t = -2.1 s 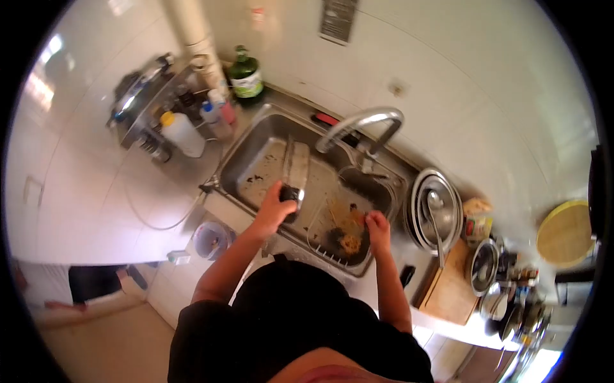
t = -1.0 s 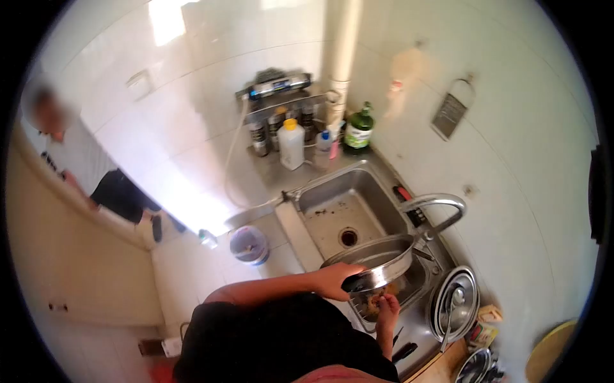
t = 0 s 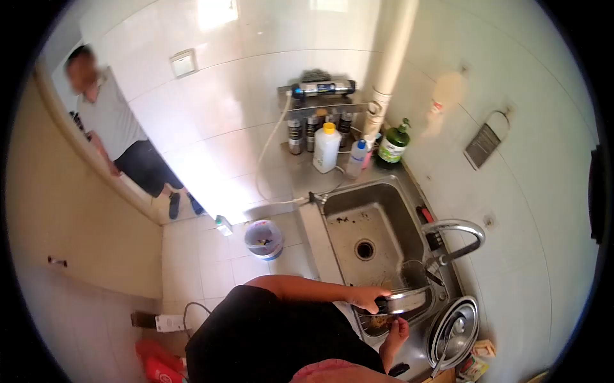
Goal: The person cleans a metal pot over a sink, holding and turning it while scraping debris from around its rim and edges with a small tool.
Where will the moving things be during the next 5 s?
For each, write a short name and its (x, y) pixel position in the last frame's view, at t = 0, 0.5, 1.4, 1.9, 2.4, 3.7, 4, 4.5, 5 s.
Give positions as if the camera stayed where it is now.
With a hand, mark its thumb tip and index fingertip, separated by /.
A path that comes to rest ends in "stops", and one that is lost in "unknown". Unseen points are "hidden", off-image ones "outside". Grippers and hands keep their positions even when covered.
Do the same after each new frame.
steel pot with black handle: (403, 302) (403, 297) (403, 295) (401, 296) (401, 291) (401, 294) (402, 294) (402, 295) (402, 288)
small thin scraping tool: hidden hidden hidden (408, 311) (406, 308) (403, 310) (410, 300) (417, 293) (407, 295)
left hand: (374, 312)/(393, 303) (377, 311)/(394, 295) (374, 312)/(392, 295) (383, 313)/(391, 296) (377, 308)/(387, 296) (377, 312)/(388, 294) (373, 310)/(385, 298) (376, 307)/(393, 292) (373, 302)/(390, 288)
right hand: (396, 321)/(395, 319) (405, 320)/(405, 318) (404, 316)/(404, 313) (411, 314)/(410, 311) (406, 313)/(403, 313) (403, 313)/(402, 312) (410, 305)/(412, 303) (417, 297)/(419, 297) (411, 301)/(413, 298)

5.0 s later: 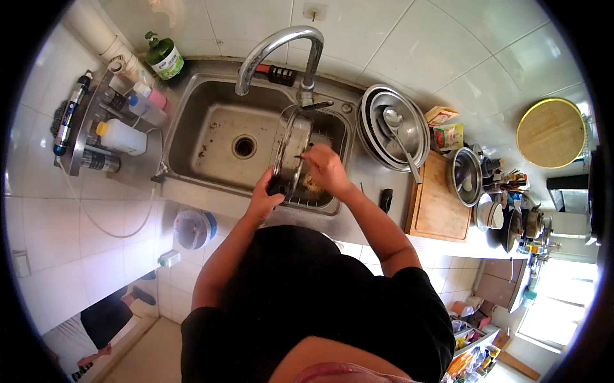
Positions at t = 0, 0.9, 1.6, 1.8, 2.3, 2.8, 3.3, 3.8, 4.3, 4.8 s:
steel pot with black handle: (291, 153) (291, 158) (289, 159) (288, 159) (286, 161) (284, 162) (283, 163) (281, 167) (284, 166) (284, 159)
small thin scraping tool: (300, 157) (291, 148) (289, 136) (285, 144) (281, 144) (277, 151) (278, 151) (276, 156) (280, 149) (285, 140)
right hand: (312, 156)/(309, 153) (300, 150)/(297, 147) (299, 137)/(295, 135) (295, 137)/(291, 138) (292, 144)/(287, 145) (289, 147)/(283, 148) (286, 147)/(283, 147) (282, 152)/(280, 154) (287, 145)/(285, 146) (288, 137)/(285, 138)

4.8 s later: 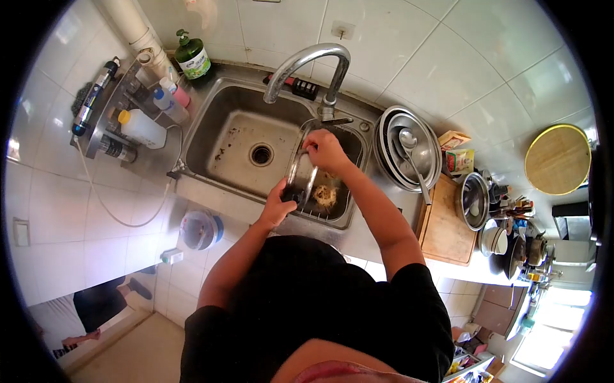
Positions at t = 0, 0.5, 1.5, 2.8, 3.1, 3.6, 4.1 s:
small thin scraping tool: (305, 151) (301, 157) (304, 161) hidden hidden (300, 162) (300, 165)
right hand: (309, 149)/(306, 149) (307, 156)/(305, 156) (312, 157)/(310, 158) (300, 166)/(300, 165) (297, 169)/(296, 168) (307, 155)/(305, 155) (305, 164)/(304, 164)

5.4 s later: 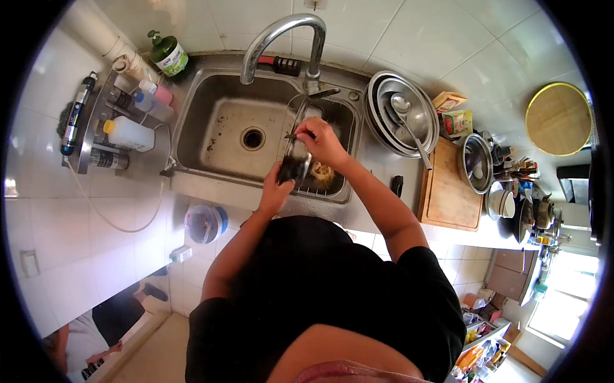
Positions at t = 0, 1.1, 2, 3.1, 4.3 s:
left hand: (294, 182)/(291, 167) (296, 160)/(297, 151) stops
right hand: (300, 136)/(300, 134) (314, 127)/(311, 125) (310, 124)/(308, 124) (304, 128)/(303, 127) (307, 132)/(304, 132)

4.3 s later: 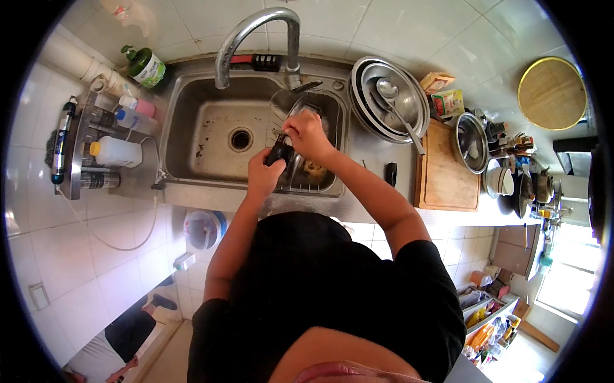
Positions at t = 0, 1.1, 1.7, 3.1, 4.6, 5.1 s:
steel pot with black handle: (292, 151) (300, 146) (298, 138) (284, 145) (244, 139) (204, 128)
small thin scraping tool: (280, 132) (287, 141) (305, 108) (276, 128) (308, 77) (304, 83)
left hand: (281, 162)/(281, 155) (294, 161)/(274, 138) (288, 162)/(284, 146) (273, 158)/(273, 145) (215, 166)/(218, 153) (187, 134)/(191, 124)
right hand: (291, 129)/(288, 131) (298, 139)/(296, 139) (311, 110)/(310, 110) (283, 124)/(282, 124) (313, 76)/(312, 78) (307, 82)/(309, 83)

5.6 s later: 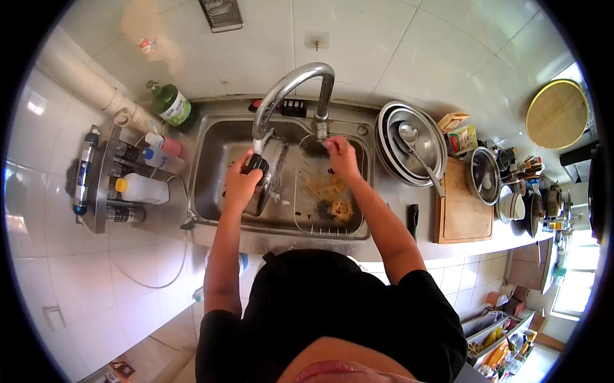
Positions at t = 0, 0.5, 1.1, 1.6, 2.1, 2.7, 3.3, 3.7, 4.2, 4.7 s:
steel pot with black handle: (268, 175) (258, 188) (270, 173) (271, 169) (254, 181) (253, 180) (258, 183) (291, 200) (341, 211) (341, 211)
small thin scraping tool: (326, 142) (261, 150) (342, 148) (356, 141) (356, 142) (357, 149) (350, 134) (350, 161) (381, 182) (360, 173)
left hand: (257, 171)/(252, 151) (252, 186)/(240, 165) (260, 169)/(250, 149) (249, 181)/(237, 155) (225, 209)/(219, 188) (226, 207)/(218, 190) (224, 213)/(217, 194) (244, 223)/(245, 201) (283, 213)/(289, 188) (305, 223)/(305, 198)
right hand: (329, 142)/(328, 142) (259, 149)/(258, 149) (343, 140)/(340, 138) (360, 134)/(359, 133) (362, 136)/(359, 134) (363, 142)/(360, 139) (358, 128)/(352, 128) (355, 159)/(353, 162) (385, 184)/(382, 182) (362, 177)/(361, 174)

